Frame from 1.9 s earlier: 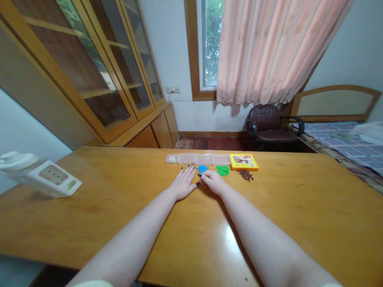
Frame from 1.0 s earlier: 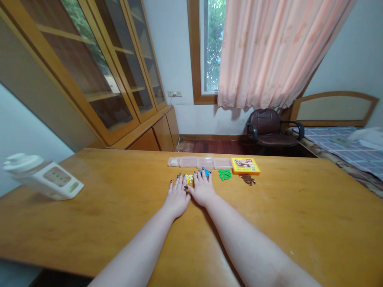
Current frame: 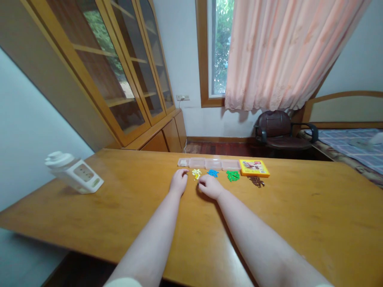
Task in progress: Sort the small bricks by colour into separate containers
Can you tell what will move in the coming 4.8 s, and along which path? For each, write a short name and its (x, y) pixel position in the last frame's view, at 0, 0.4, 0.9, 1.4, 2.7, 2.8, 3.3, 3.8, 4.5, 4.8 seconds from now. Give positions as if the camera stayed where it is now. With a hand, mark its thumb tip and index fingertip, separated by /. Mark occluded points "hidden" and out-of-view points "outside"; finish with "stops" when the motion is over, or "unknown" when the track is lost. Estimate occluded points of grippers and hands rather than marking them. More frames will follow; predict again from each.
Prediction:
left hand: (186, 174)/(189, 171) (187, 172)/(190, 169) (191, 180)/(195, 174) (191, 185)/(194, 176) (194, 187)/(196, 178) (197, 190)/(198, 180) (186, 183)/(187, 175) (189, 178)/(192, 169) (193, 179)/(197, 172) (193, 179)/(197, 173)
right hand: (200, 184)/(199, 188) (200, 180)/(196, 178) (203, 177)/(201, 176) (200, 180)/(199, 177) (202, 180)/(199, 181) (203, 178)/(200, 178) (204, 178)/(201, 175) (197, 182)/(197, 172) (202, 178)/(201, 176) (202, 178)/(201, 177)

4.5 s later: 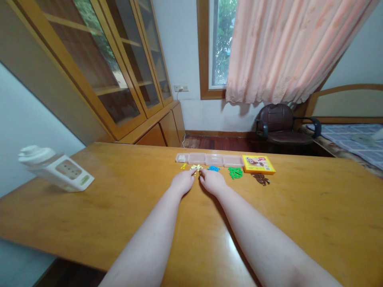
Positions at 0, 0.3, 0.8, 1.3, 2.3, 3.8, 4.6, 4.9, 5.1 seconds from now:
left hand: (192, 177)/(197, 169) (192, 177)/(197, 170) (195, 179)/(200, 177) (194, 177)/(200, 169) (195, 176)/(200, 168) (196, 177)/(201, 169) (194, 176)/(199, 170) stops

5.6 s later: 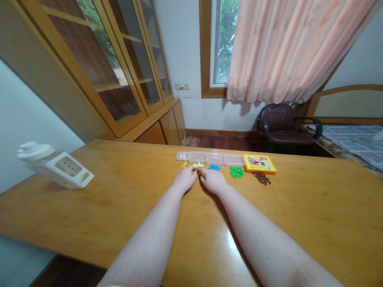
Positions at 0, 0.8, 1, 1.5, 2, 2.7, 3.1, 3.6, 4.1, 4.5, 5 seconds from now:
left hand: (195, 173)/(198, 169) (194, 173)/(197, 171) (193, 172)/(198, 170) (194, 172)/(197, 171) (194, 173)/(198, 172) (192, 171)/(197, 169) (193, 181)/(195, 174) (191, 180)/(195, 171) (188, 177)/(186, 168) (192, 174)/(195, 169) (190, 173)/(192, 167)

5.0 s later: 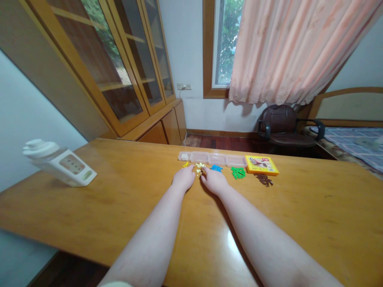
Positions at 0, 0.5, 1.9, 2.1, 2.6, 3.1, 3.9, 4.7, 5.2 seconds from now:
left hand: (192, 172)/(194, 166) (195, 173)/(199, 167) (195, 174)/(200, 167) (195, 173)/(199, 169) (190, 172)/(192, 166) (194, 178)/(194, 172) (187, 173)/(187, 165) (188, 178)/(185, 173) (200, 183)/(191, 172)
right hand: (203, 176)/(202, 170) (202, 176)/(202, 170) (201, 176)/(203, 169) (201, 176)/(203, 170) (201, 176)/(203, 172) (201, 176)/(203, 173) (201, 176)/(203, 173) (200, 176)/(203, 174) (212, 165)/(207, 165)

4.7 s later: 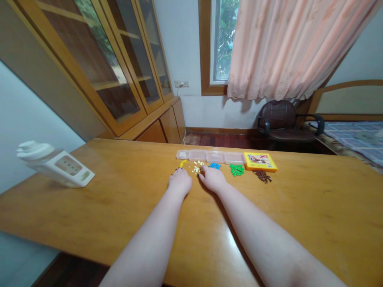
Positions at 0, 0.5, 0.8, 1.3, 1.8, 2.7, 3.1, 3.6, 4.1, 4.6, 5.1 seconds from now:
left hand: (187, 177)/(184, 172) (199, 181)/(190, 171) (198, 176)/(194, 166) (196, 177)/(194, 168) (199, 179)/(199, 181) (211, 193)/(208, 177) (208, 183)/(203, 169) (211, 183)/(206, 169) (203, 177)/(194, 166) (202, 178)/(195, 166) (201, 174)/(195, 163)
right hand: (199, 174)/(202, 172) (211, 163)/(206, 163) (202, 173)/(200, 176) (199, 175)/(199, 177) (202, 169)/(203, 176) (225, 155)/(215, 159) (217, 158)/(210, 164) (216, 158)/(209, 164) (205, 169)/(203, 169) (202, 172)/(201, 170) (209, 166)/(214, 156)

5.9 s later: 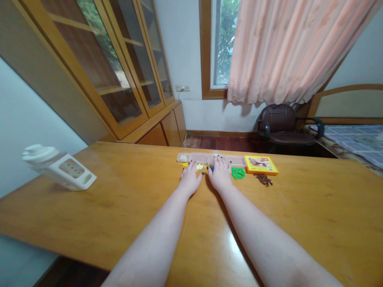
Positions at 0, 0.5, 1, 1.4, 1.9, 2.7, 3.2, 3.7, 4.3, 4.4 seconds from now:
small clear plastic container: (184, 158) (183, 158) (174, 159) (173, 160) (180, 163) (224, 177) (225, 187) (224, 186) (233, 177) (235, 175)
bright yellow small bricks: (185, 165) (185, 165) (185, 165) (185, 165) (185, 165) (185, 165) hidden hidden (234, 199) (236, 195)
left hand: (200, 173)/(195, 163) (184, 165)/(179, 155) (177, 168)/(178, 160) (178, 169)/(177, 159) (180, 164)/(176, 155) (228, 181)/(221, 168) (190, 167)/(184, 159) (194, 176)/(187, 165) (251, 241)/(241, 205) (256, 241)/(245, 204)
right hand: (209, 168)/(213, 159) (204, 175)/(204, 168) (228, 182)/(225, 182) (238, 178)/(232, 180) (232, 180)/(228, 180) (227, 185)/(224, 174) (225, 194)/(218, 181) (223, 192)/(220, 181) (230, 181)/(230, 171) (231, 178)/(232, 170)

